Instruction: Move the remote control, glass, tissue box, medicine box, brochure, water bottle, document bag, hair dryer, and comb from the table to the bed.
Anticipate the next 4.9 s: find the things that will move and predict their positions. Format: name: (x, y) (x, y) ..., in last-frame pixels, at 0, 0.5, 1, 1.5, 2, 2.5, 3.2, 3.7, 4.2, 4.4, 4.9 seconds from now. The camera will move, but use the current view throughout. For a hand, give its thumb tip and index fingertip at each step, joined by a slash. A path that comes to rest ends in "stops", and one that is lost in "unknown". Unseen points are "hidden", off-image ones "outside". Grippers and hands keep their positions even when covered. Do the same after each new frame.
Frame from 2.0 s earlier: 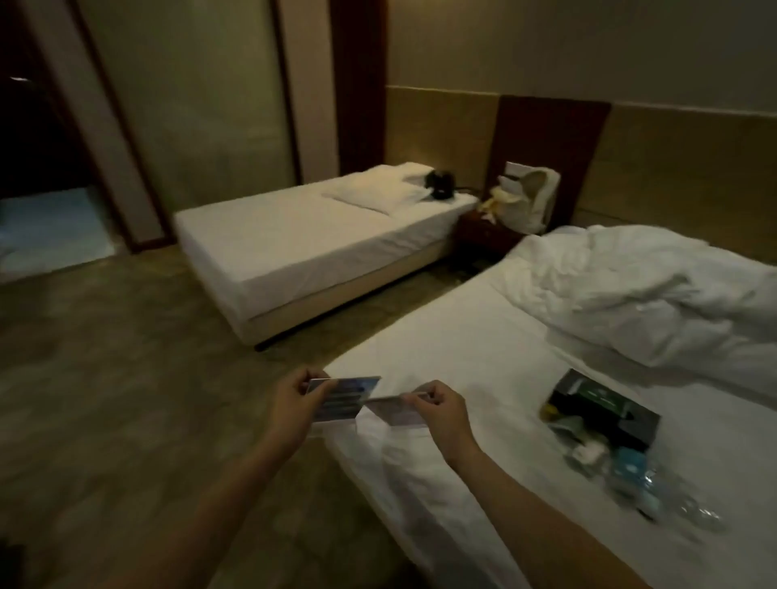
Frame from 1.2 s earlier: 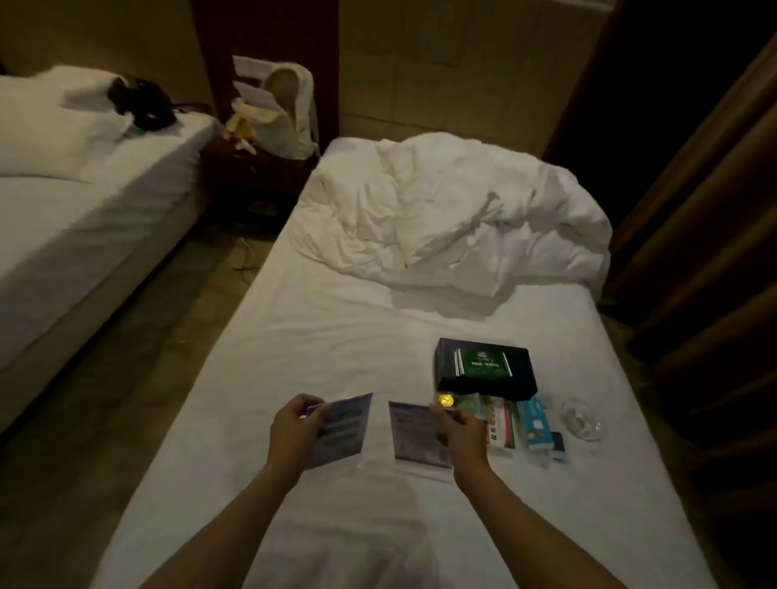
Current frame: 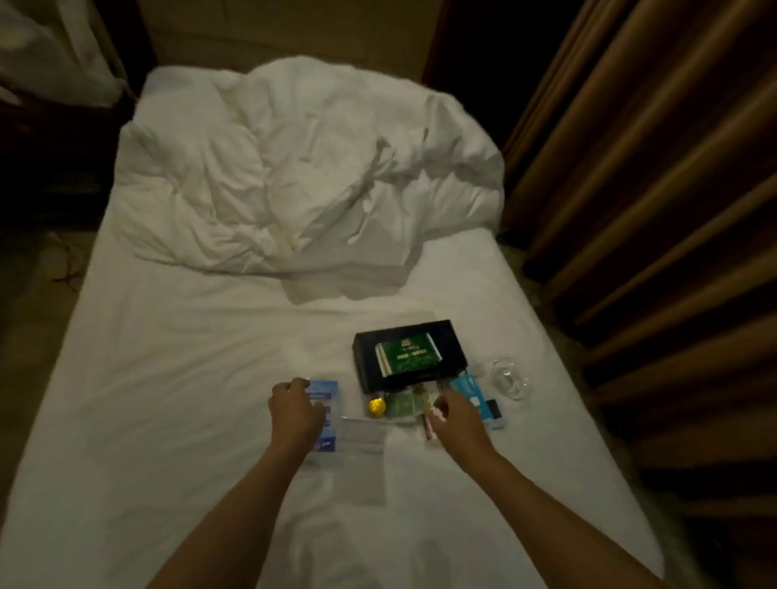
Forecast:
left hand: (315, 407)/(303, 387) (668, 555)/(659, 509) outside unknown
right hand: (432, 414)/(434, 409) outside unknown

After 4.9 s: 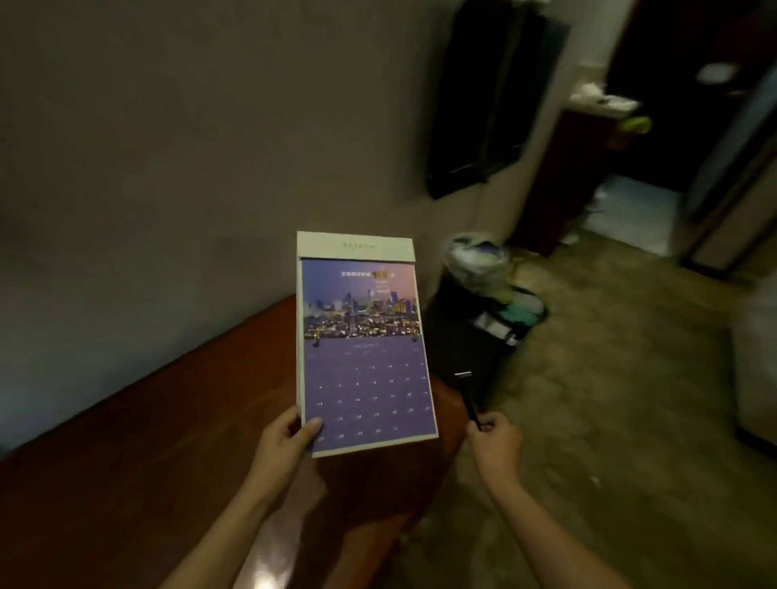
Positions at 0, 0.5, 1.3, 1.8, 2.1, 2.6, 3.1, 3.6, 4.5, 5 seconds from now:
purple desk calendar: (364, 344) outside outside outside outside outside outside outside hidden hidden
black razor: (469, 400) outside outside outside outside outside outside outside hidden hidden
left hand: (317, 420)/(325, 410) outside outside outside outside outside outside unknown
right hand: (471, 425)/(472, 424) outside outside outside outside outside outside outside outside outside

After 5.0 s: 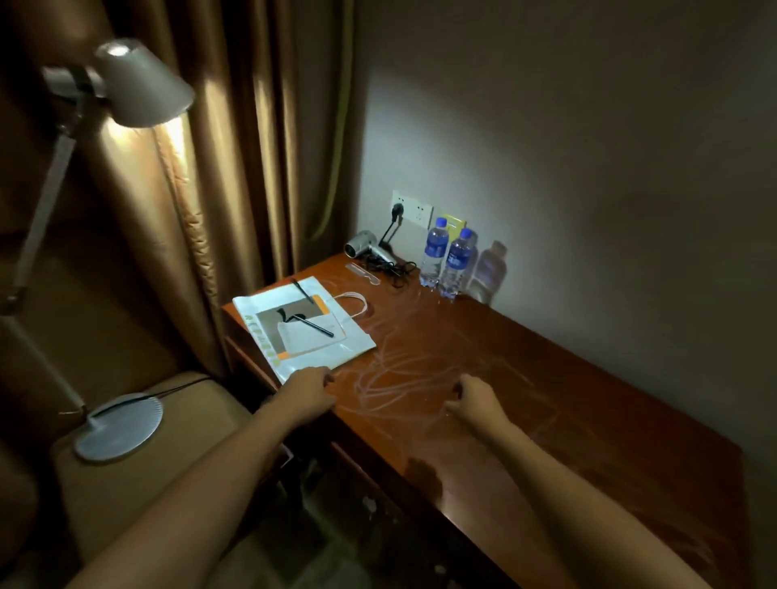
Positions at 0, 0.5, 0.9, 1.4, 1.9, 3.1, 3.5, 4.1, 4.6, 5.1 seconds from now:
water bottle with blue cap: (435, 253) (435, 253) (435, 253) (435, 253) (435, 251) (582, 419) outside hidden hidden hidden
water bottle with blue cap: (458, 264) (458, 264) (458, 264) (457, 261) (458, 274) (634, 529) outside hidden hidden hidden
left hand: (334, 394)/(333, 375) (384, 289)/(380, 285) (418, 264)/(414, 258) (426, 253)/(415, 232) (435, 262)/(436, 248) (619, 419)/(626, 411) outside unknown
right hand: (445, 399)/(451, 387) (452, 310)/(457, 304) (467, 276)/(471, 271) (451, 247)/(455, 244) (442, 261)/(456, 257) (608, 468)/(668, 489) unknown

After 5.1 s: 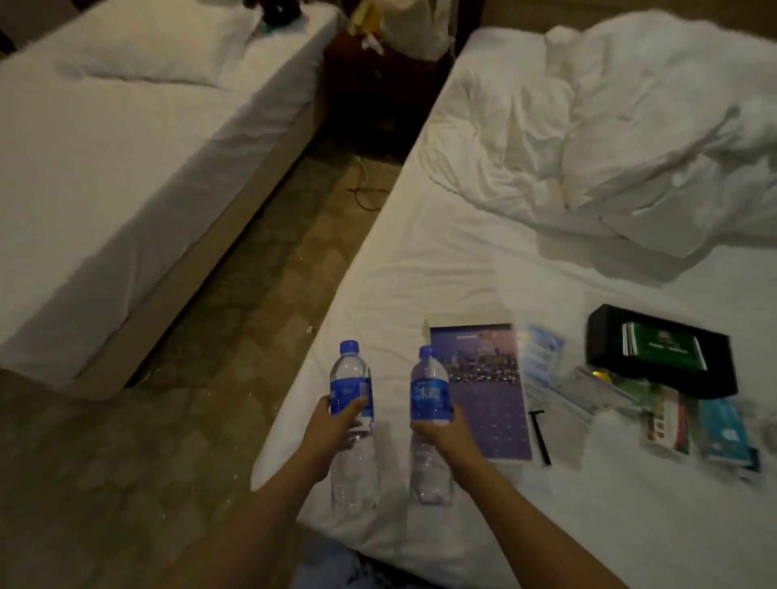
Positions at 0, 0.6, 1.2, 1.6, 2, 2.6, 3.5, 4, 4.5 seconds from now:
water bottle with blue cap: (353, 425) (382, 376) (388, 369) stops
water bottle with blue cap: (430, 425) (416, 387) stops
left hand: (363, 396)/(352, 398) (383, 364)/(377, 352) (484, 365)/(482, 354) outside unknown
right hand: (409, 429)/(423, 410) (420, 388)/(431, 381) (511, 423)/(531, 414) outside unknown

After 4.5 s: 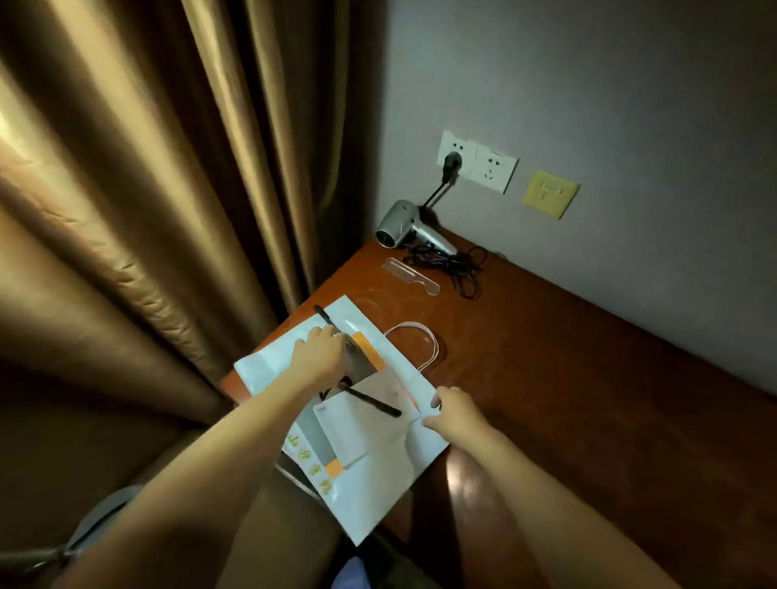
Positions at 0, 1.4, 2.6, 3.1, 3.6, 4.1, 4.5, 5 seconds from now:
white paper bag: (352, 415) (342, 409) (506, 427) outside hidden hidden hidden hidden
orange-edged folder with notepad and pens: (353, 404) (347, 408) (470, 445) outside hidden hidden hidden hidden
left hand: (342, 355)/(344, 330) (360, 397)/(321, 350) (481, 414)/(441, 377) outside unknown
right hand: (424, 418)/(434, 403) (414, 391)/(437, 388) (580, 487)/(572, 468) outside unknown

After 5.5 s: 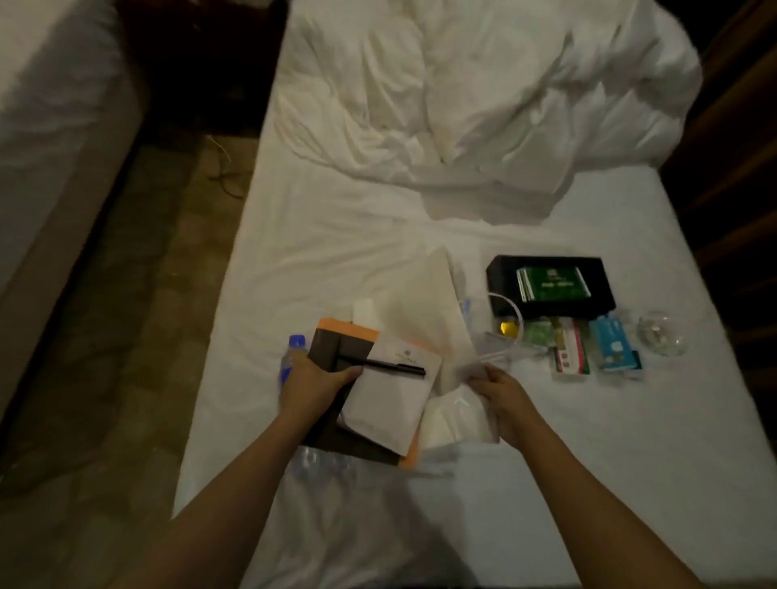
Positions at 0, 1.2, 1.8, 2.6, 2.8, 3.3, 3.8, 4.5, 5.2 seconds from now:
left hand: (359, 365)/(321, 355) outside unknown
right hand: (468, 384)/(460, 370) outside unknown

